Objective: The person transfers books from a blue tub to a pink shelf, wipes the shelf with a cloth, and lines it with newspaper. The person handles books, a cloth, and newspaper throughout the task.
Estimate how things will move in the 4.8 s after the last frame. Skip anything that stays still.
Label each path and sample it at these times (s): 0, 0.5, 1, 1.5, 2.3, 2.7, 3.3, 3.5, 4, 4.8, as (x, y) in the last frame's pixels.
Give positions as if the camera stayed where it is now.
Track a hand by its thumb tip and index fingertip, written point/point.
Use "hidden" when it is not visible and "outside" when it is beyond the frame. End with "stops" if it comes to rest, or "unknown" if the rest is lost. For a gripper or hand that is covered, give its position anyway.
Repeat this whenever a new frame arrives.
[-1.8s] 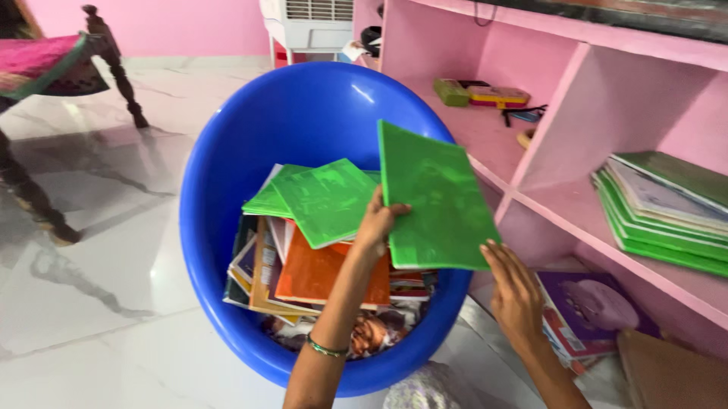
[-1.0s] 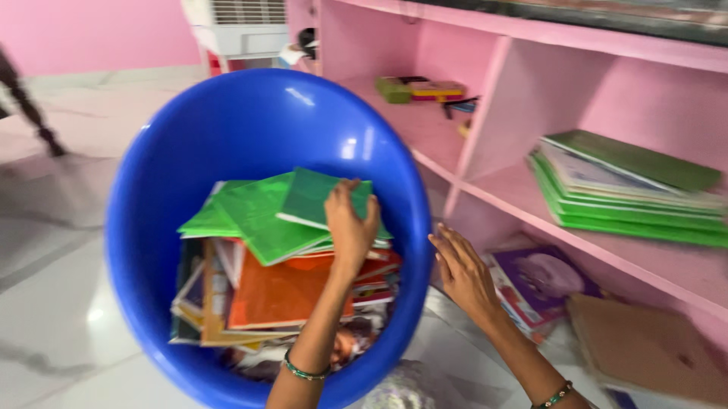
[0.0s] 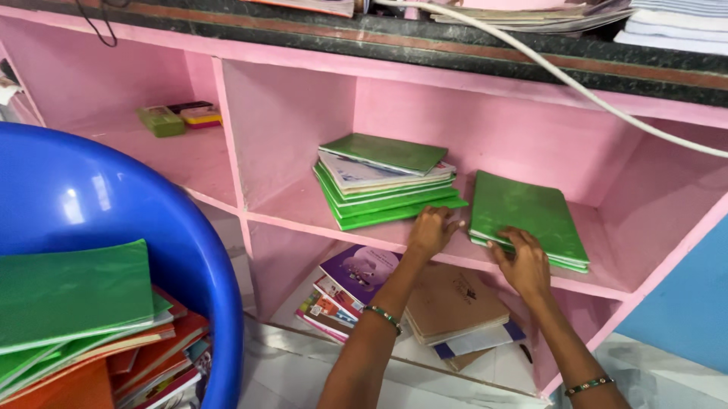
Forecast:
green covered notebook: (526, 214) (530, 206) (533, 217) (500, 270) (164, 276) outside (43, 301) stops
green covered notebook: hidden hidden hidden (517, 216) (517, 216) (517, 216) (517, 216) (517, 216) (517, 216) (532, 208)
left hand: (460, 222)/(450, 213) (458, 217)/(451, 217) (465, 214)/(454, 213) (458, 254)/(462, 238) (155, 301)/(122, 274) (34, 332)/outside (258, 292)/(235, 261) (332, 267)/(323, 239) (438, 261)/(434, 241) (477, 223)/(473, 223)
right hand: (491, 244)/(501, 231) (501, 216)/(509, 211) (510, 233)/(517, 228) (483, 311)/(465, 278) (284, 339)/(262, 316) (205, 354)/(180, 332) (278, 323)/(266, 296) (356, 287)/(347, 266) (506, 247)/(520, 235) (547, 240)/(570, 237)

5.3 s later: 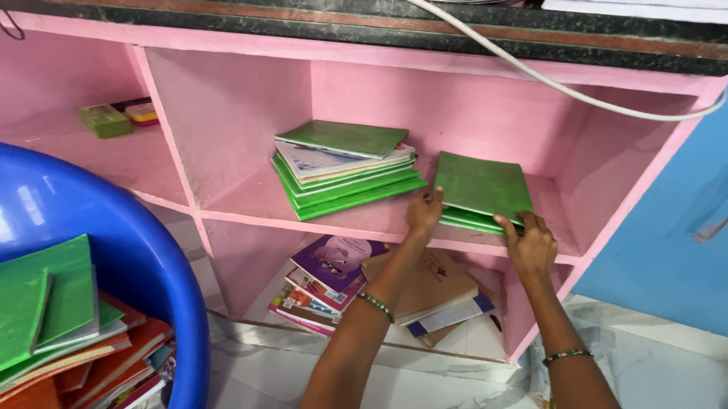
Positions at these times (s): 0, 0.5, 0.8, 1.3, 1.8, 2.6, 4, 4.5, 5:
green covered notebook: (482, 187) (476, 199) (473, 231) (458, 234) (284, 228) outside outside stops
green covered notebook: hidden hidden (511, 208) (511, 208) (511, 208) (511, 208) (511, 208) (479, 195) (476, 197)
left hand: (440, 189)/(432, 194) (433, 209)/(435, 209) (427, 250)/(433, 256) (413, 283)/(408, 260) (220, 335)/(220, 309) outside (416, 216)/(417, 209) (426, 203)/(422, 210) (425, 199)/(419, 200)
right hand: (498, 217)/(521, 216) (531, 212)/(540, 206) (540, 246)/(550, 235) (504, 300)/(500, 293) (339, 306)/(341, 282) (102, 356)/(101, 341) (547, 239)/(550, 230) (542, 243)/(536, 232) (542, 246)/(530, 234)

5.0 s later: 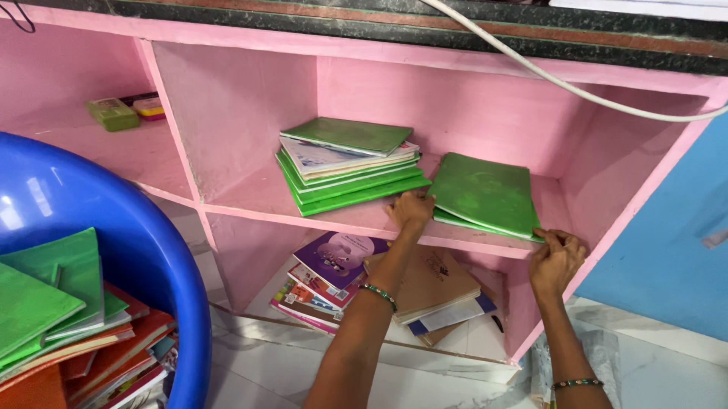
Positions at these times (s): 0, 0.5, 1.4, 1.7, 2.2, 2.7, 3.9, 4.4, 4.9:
green covered notebook: (485, 194) (477, 209) (364, 245) (214, 239) outside outside stops
green covered notebook: hidden (493, 233) (493, 233) (493, 233) (493, 233) (493, 233) (482, 206) (482, 214) (479, 225)
left hand: (433, 197)/(426, 198) (418, 209)/(418, 205) (303, 322)/(299, 275) (144, 356)/(113, 303) outside (187, 308)/(149, 293) (435, 229)/(423, 208) (445, 239)/(423, 217) (428, 247)/(420, 247)
right hand: (548, 246)/(537, 233) (555, 239)/(540, 230) (412, 302)/(410, 278) (289, 286)/(292, 276) (146, 323)/(143, 309) (231, 297)/(224, 288) (538, 249)/(542, 230) (538, 261)/(552, 245) (530, 260)/(519, 261)

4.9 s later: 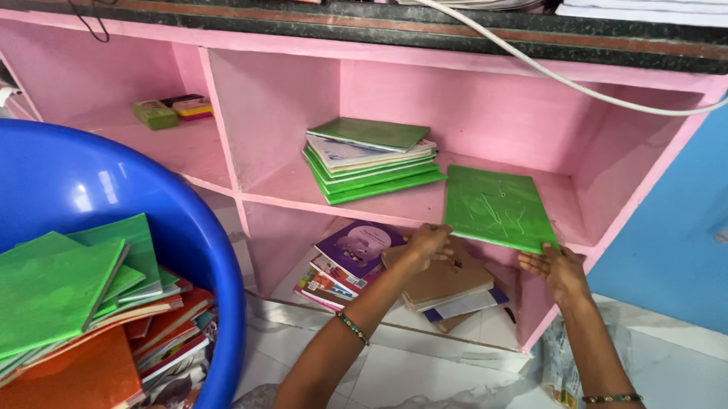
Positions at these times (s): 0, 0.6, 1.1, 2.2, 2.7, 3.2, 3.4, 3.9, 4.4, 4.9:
green covered notebook: (497, 208) (470, 202) (262, 211) outside stops
green covered notebook: (370, 134) (370, 134) (370, 134) (370, 134) (370, 134) (357, 130) (358, 131) (354, 134) (395, 174) (414, 226)
left hand: (450, 228)/(442, 231) (422, 236)/(423, 216) (194, 248)/(183, 224) (273, 208)/(257, 191) (361, 181)/(341, 156) (356, 181)/(338, 157) (356, 181)/(339, 158) (356, 181)/(335, 158) (369, 198)/(360, 197) (399, 247)/(388, 231)
right hand: (545, 241)/(534, 243) (517, 282)/(522, 269) (329, 258)/(324, 246) (312, 230)/(308, 223) (425, 182)/(422, 177) (407, 148)/(400, 139) (404, 151)/(400, 143) (400, 147)/(403, 142) (435, 215)/(434, 208) (435, 298)/(429, 282)

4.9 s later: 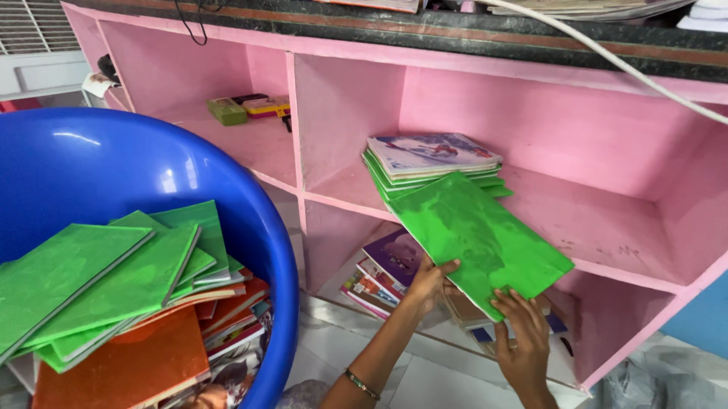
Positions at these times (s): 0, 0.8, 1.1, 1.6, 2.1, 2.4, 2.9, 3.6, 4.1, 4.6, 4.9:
green covered notebook: (478, 241) (245, 245) (133, 262) (115, 259) (120, 269) stops
notebooks with skier cover: (432, 152) (432, 152) (432, 152) (432, 152) (432, 152) (432, 152) (432, 152) (440, 151) (446, 155) (489, 172) (552, 213)
stack of green notebooks: (392, 189) (392, 189) (392, 189) (392, 189) (392, 189) (392, 189) (392, 189) (473, 181) (472, 187) (506, 216) (587, 271)
left hand: (458, 260)/(446, 243) (256, 275)/(225, 259) (162, 276)/(120, 272) (153, 269)/(103, 280) (301, 250)/(273, 231) (382, 221)/(371, 203) (417, 206)/(398, 212) (492, 204)/(479, 180) (417, 171)/(384, 165) (458, 217)/(442, 198) (528, 261)/(504, 236)
right hand: (499, 318)/(495, 300) (330, 302)/(305, 275) (232, 274)/(213, 256) (234, 277)/(221, 245) (335, 261)/(331, 236) (433, 230)/(432, 210) (547, 220)/(552, 220) (541, 212)/(549, 213) (506, 197)/(520, 195) (562, 227)/(563, 211) (648, 275)/(657, 262)

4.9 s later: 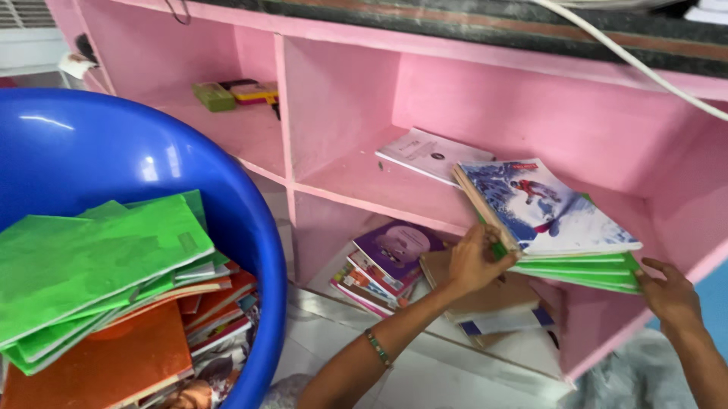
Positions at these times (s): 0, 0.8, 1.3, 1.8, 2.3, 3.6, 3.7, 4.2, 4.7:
notebooks with skier cover: (543, 208) (533, 210) (516, 217) (415, 225) (140, 218) (92, 250) stops
tan notebooks with logo: hidden hidden (521, 219) (521, 219) (521, 219) (521, 219) (529, 222) (529, 219) (492, 223)
left hand: (517, 256)/(494, 230) (502, 230)/(484, 225) (468, 222)/(470, 228) (350, 261)/(345, 253) (43, 280)/(44, 278) (485, 262)/(467, 255) (498, 253)/(482, 250) (482, 233)/(469, 233) (440, 229)/(434, 223)
right hand: (634, 270)/(643, 257) (621, 238)/(624, 242) (582, 265)/(592, 252) (460, 290)/(456, 273) (193, 237)/(192, 238) (577, 250)/(578, 239) (611, 256)/(617, 245) (615, 259)/(617, 257) (570, 262)/(570, 252)

